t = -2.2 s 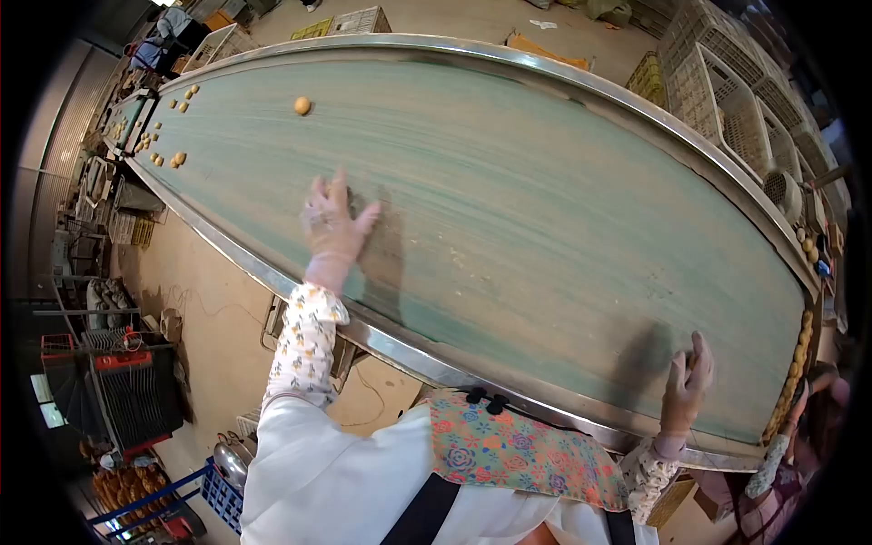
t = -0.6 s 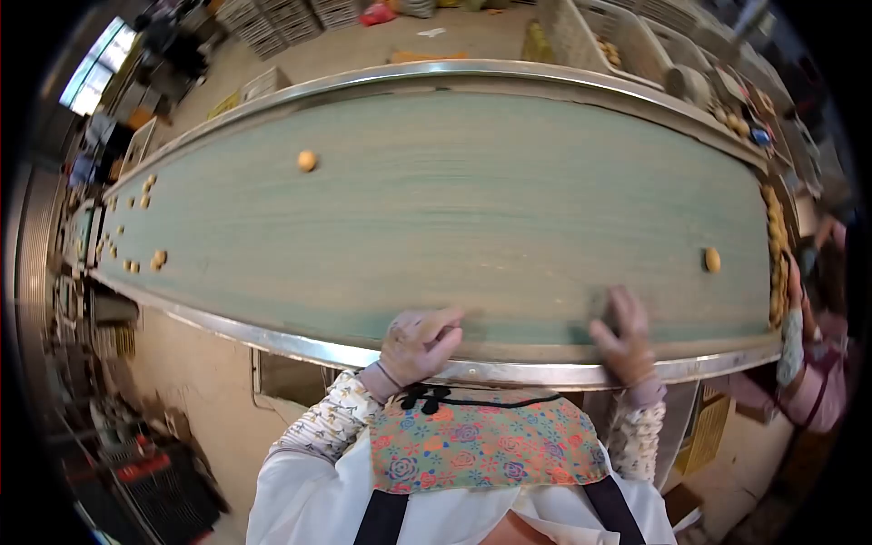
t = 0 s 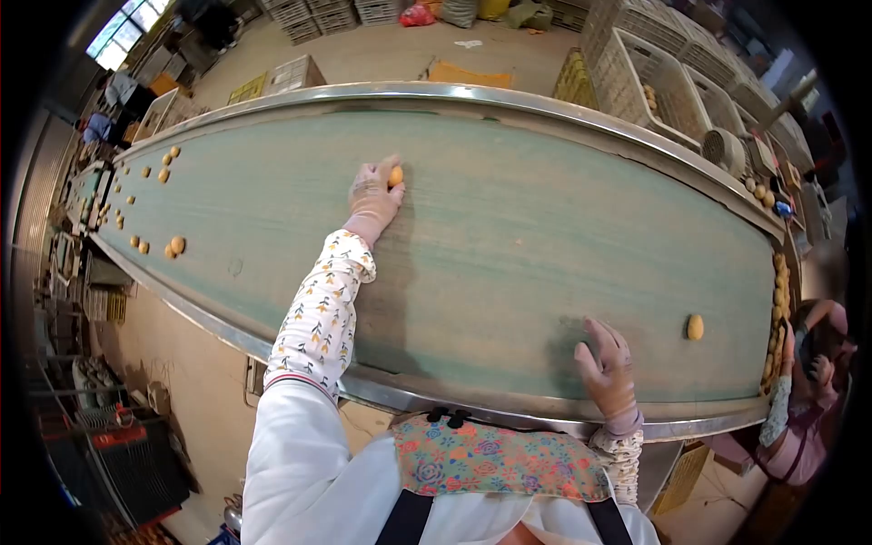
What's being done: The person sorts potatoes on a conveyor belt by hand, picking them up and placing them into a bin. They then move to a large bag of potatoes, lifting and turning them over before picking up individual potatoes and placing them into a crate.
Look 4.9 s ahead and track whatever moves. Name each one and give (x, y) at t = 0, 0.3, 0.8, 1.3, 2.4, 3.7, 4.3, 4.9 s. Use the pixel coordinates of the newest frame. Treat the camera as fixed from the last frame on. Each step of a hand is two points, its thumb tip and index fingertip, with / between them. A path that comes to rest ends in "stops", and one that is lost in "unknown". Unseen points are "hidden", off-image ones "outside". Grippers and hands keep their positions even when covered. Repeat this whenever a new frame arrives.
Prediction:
yellow oval potato: (395, 176) (443, 223) (486, 347) (558, 332) hidden (489, 323) hidden hidden
round yellow potato: (177, 244) (177, 244) (177, 244) (177, 244) (177, 244) (207, 263) (330, 298) (310, 251)
small yellow potato: (170, 252) (170, 252) (170, 252) (170, 252) (170, 252) (251, 310) (375, 408) (334, 368)
left hand: (400, 190)/(389, 156) (434, 222)/(463, 194) (500, 362)/(515, 345) (444, 351)/(458, 334) (438, 382)/(443, 353) (245, 249)/(288, 253) (191, 276)/(175, 248) (162, 264)/(167, 249)
right hand: (579, 351)/(591, 325) (607, 339)/(620, 314) (501, 376)/(511, 332) (567, 360)/(608, 323) (642, 306)/(651, 280) (320, 357)/(327, 276) (392, 352)/(385, 302) (255, 355)/(252, 299)

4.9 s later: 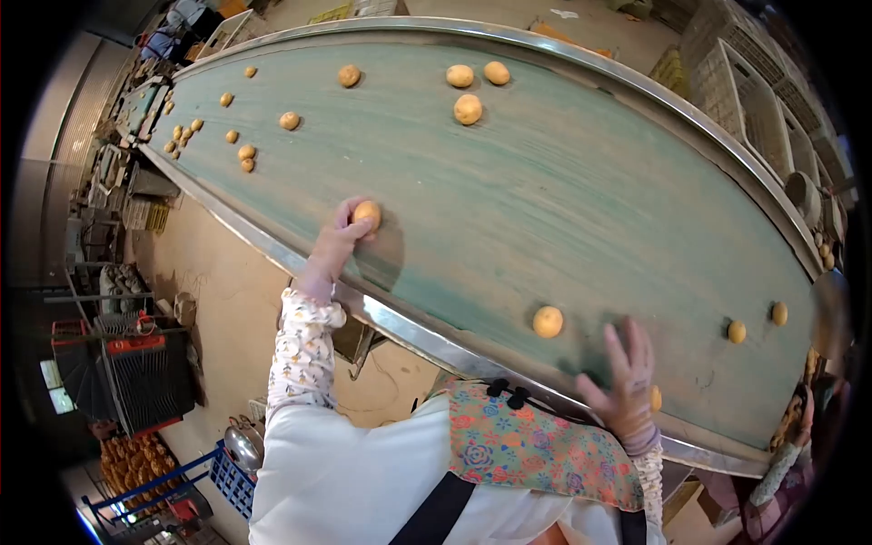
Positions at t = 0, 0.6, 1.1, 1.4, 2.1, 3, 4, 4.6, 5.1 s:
yellow oval potato: (365, 214) (515, 208) (515, 208) (515, 208) hidden hidden hidden hidden hidden
yellow potato: (467, 109) (467, 109) (467, 109) (751, 238) hidden hidden hidden hidden hidden
large tan potato: (349, 76) (349, 76) (349, 76) (349, 76) (349, 76) (306, 127) (272, 149) stops
large yellow potato: hidden (246, 154) (246, 154) (246, 154) (246, 154) (274, 163) (317, 217) (317, 217) (236, 155)
small brown potato: hidden (246, 167) (246, 167) (246, 167) (246, 167) (265, 177) (280, 162) hidden hidden
left hand: (368, 223)/(365, 201) (471, 152)/(463, 106) (504, 119)/(502, 74) (426, 293)/(471, 267) (295, 130)/(288, 102) (252, 169)/(233, 139) (202, 158)/(222, 135) (186, 169)/(200, 147) (185, 152)/(195, 136)
right hand: (584, 376)/(610, 328) (542, 310)/(548, 257) (522, 296)/(547, 250) (718, 234)/(751, 229) (470, 220)/(492, 168) (297, 139)/(303, 116) (245, 149)/(252, 132) unknown

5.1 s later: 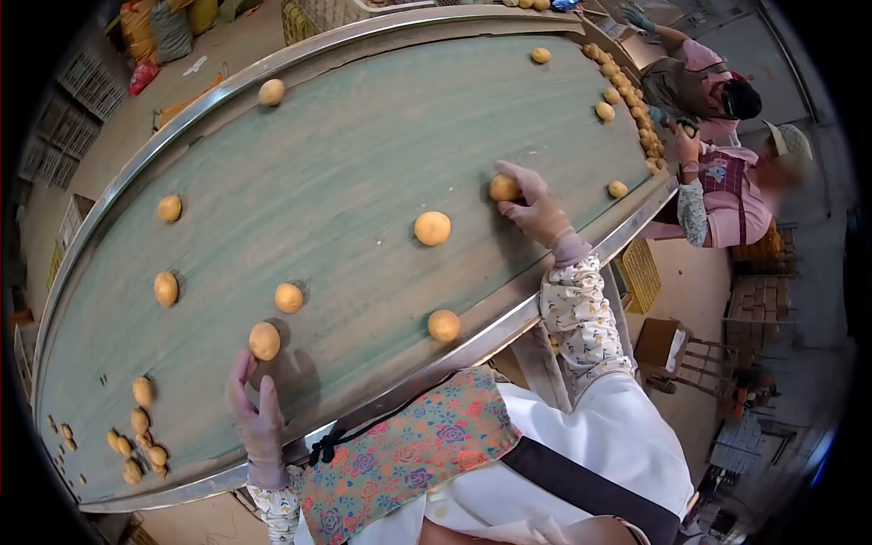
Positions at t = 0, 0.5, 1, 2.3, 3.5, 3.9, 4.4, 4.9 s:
large tan potato: (504, 188) (398, 246) hidden hidden hidden hidden hidden hidden
large yellow potato: (264, 341) (378, 285) (270, 362) (77, 395) hidden hidden hidden hidden
scarred potato: hidden (142, 433) (142, 433) (142, 433) (121, 456) (124, 452) (127, 448) (99, 457)
blemished brown potato: hidden (152, 472) (152, 472) (148, 473) (98, 479) (94, 475) (123, 476) (96, 481)
left hand: (267, 379)/(244, 352) (232, 395)/(251, 351) (197, 398)/(231, 366) (161, 483)/(140, 470) (90, 480)/(97, 461) unknown
right hand: (501, 202)/(501, 162) (338, 321)/(322, 279) (273, 418)/(243, 352) (129, 456)/(108, 441) (97, 470)/(98, 446) (104, 480)/(99, 457) (108, 465)/(106, 442) (85, 474)/(83, 452)

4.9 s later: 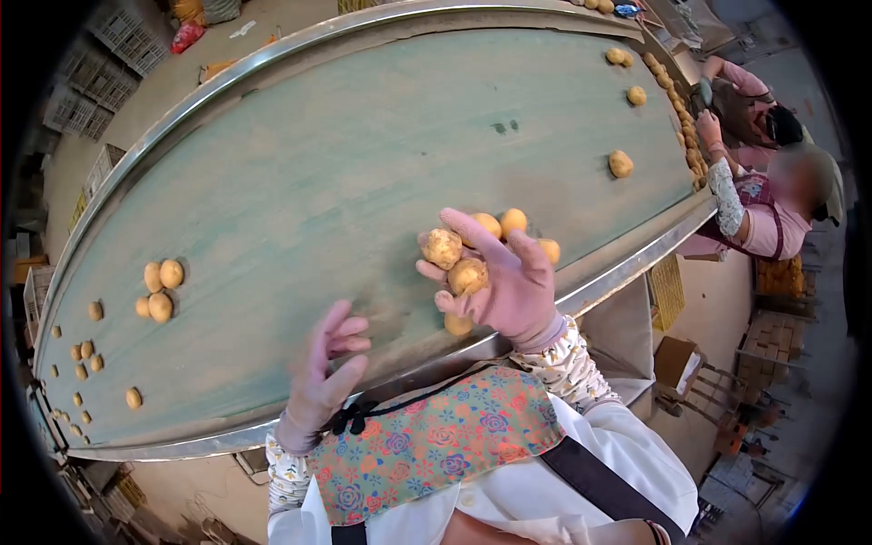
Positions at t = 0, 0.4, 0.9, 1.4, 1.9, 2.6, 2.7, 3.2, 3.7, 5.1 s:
scarred potato: (441, 248) (354, 304) (240, 390) (332, 356) hidden hidden hidden hidden hidden hidden
blemished brown potato: (467, 277) (353, 339) (198, 424) (348, 425) hidden hidden hidden hidden hidden hidden
round yellow potato: (134, 398) (134, 398) (134, 398) (134, 398) (134, 398) (134, 398) (134, 398) (140, 384) (113, 402) (113, 445)
left hand: (359, 363)/(342, 304) (301, 371)/(305, 319) (200, 381)/(225, 361) (233, 406)/(225, 371) (218, 413)/(210, 389) (173, 417)/(174, 411) (171, 418)/(171, 410) (149, 391)/(134, 372) (112, 410)/(119, 388) (108, 457)/(97, 444)
right hand: (524, 227)/(444, 218) (409, 276)/(345, 275) (267, 431)/(214, 370) (317, 397)/(331, 356) (573, 368)/(598, 351) (163, 313)/(153, 267) (164, 295)/(154, 257) (159, 378)/(138, 348) (136, 409)/(123, 384) (103, 410)/(86, 379)

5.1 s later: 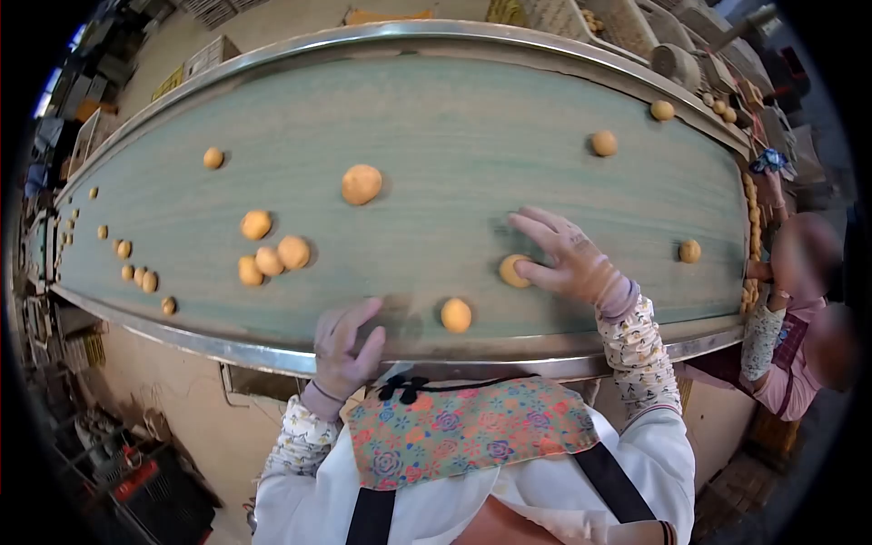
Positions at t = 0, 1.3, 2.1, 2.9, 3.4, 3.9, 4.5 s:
yellow oval potato: (251, 270) (298, 271) hidden hidden hidden hidden hidden
round brown potato: hidden (103, 242) (103, 242) (103, 242) (103, 242) (114, 255) (90, 279)
left hand: (374, 333)/(371, 304) (240, 283)/(253, 243) (187, 328)/(178, 302) (153, 317)/(145, 272) (110, 294)/(104, 281) (108, 264)/(110, 245) (76, 267)/(92, 273)
right hand: (526, 256)/(526, 204) (278, 294)/(247, 232) unknown

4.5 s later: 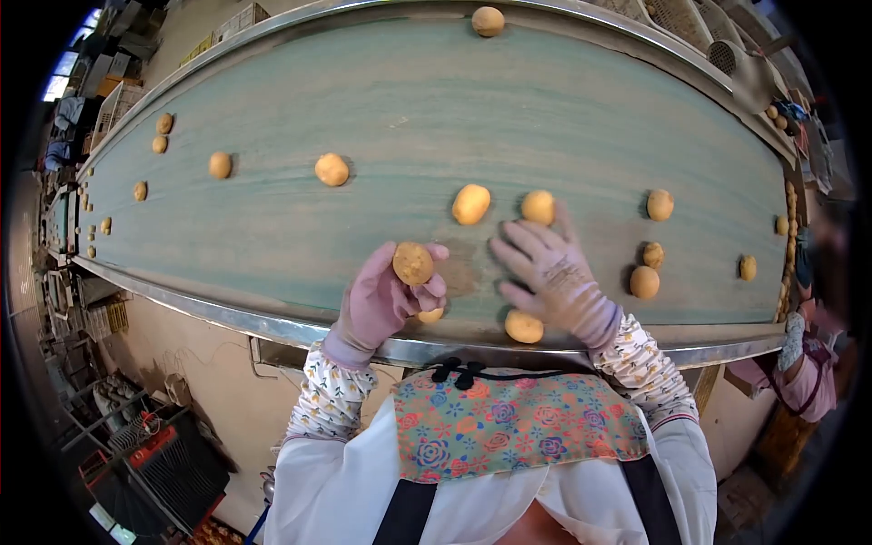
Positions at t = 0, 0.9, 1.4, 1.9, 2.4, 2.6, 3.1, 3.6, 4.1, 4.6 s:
round brown potato: (413, 263) (654, 227) (767, 372) hidden hidden hidden hidden hidden hidden hidden
left hand: (383, 241)/(441, 253) (412, 286)/(421, 258) (349, 296)/(353, 266) (408, 298)/(420, 254) (516, 397)/(587, 392) (505, 392)/(582, 385) (364, 300)/(366, 249) (379, 314)/(385, 269) (360, 310)/(365, 267) (364, 316)/(348, 260)
right hand: (500, 297)/(490, 242) (638, 234)/(651, 200) (757, 352)/(792, 342) (611, 500)/(614, 516) (405, 522)/(391, 519) (548, 522)/(547, 528) (675, 323)/(705, 319) (521, 534)/(504, 544) (728, 394)/(741, 389) (555, 194)/(580, 124)

